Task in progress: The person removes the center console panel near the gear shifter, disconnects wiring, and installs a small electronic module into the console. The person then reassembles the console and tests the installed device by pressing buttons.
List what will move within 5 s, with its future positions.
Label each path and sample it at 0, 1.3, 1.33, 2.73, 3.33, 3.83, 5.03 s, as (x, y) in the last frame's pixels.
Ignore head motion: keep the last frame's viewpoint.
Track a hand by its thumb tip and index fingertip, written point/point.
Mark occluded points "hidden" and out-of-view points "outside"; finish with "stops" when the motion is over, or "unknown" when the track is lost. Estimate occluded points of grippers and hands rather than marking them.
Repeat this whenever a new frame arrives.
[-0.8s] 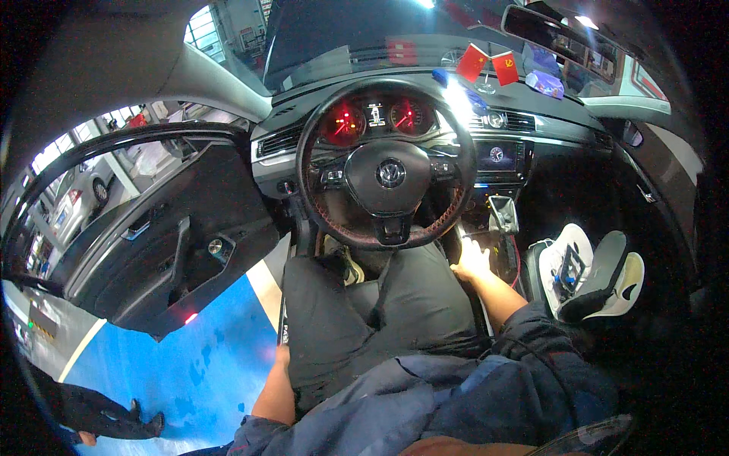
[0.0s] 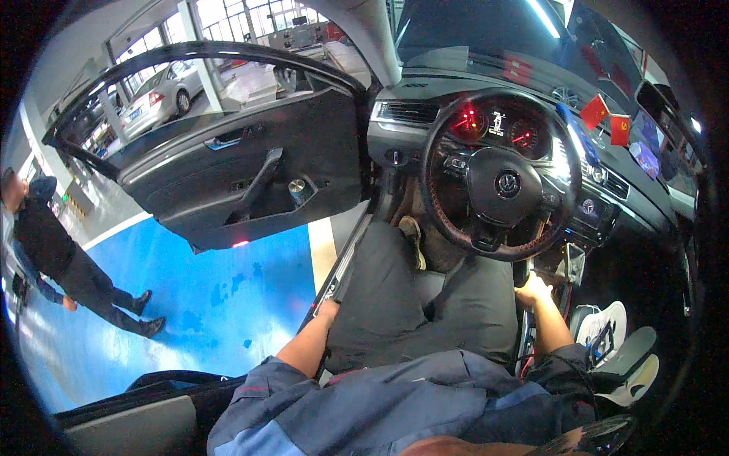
black car door: (245, 171) (245, 171) (245, 171) (249, 170) (255, 172) (301, 191) (316, 206)
left hand: (340, 306)/(334, 304) (341, 303)/(334, 302) (340, 303)/(334, 302) (260, 200)/(244, 186) (272, 195)/(254, 196) (336, 212)/(319, 211) (462, 105)/(434, 92)
right hand: (513, 291)/(534, 272) (486, 267)/(495, 258) (489, 265)/(495, 257) (510, 278)/(512, 278) (508, 279)/(512, 281) (520, 274)/(525, 277) (555, 279)/(566, 271)

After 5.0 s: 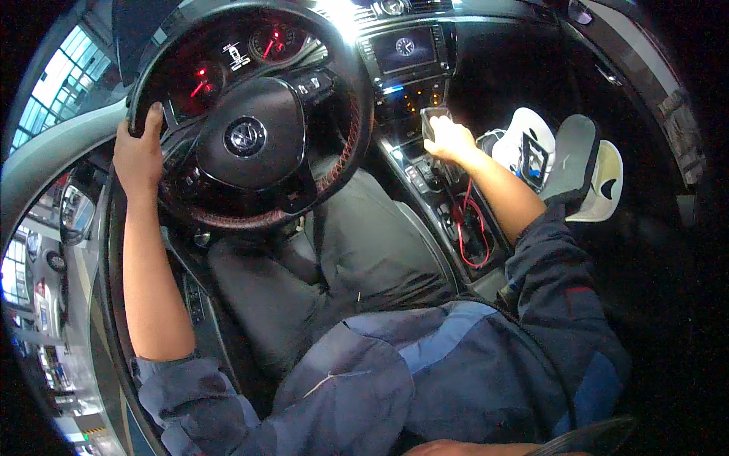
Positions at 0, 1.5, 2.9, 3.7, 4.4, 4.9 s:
black steering wheel with red stitching: (248, 130) (274, 119) (272, 131) (271, 132) (286, 119) (254, 141)
left hand: (161, 105)/(141, 115) (238, 2)/(232, 21) (364, 38)/(352, 42) (415, 175)/(397, 160) (341, 218)/(333, 201) (248, 212)/(247, 207)
right hand: (428, 142)/(436, 124) (407, 194)/(410, 166) (410, 199)/(414, 168) (409, 201)/(413, 168) (414, 195)/(416, 161) (409, 197)/(411, 170)

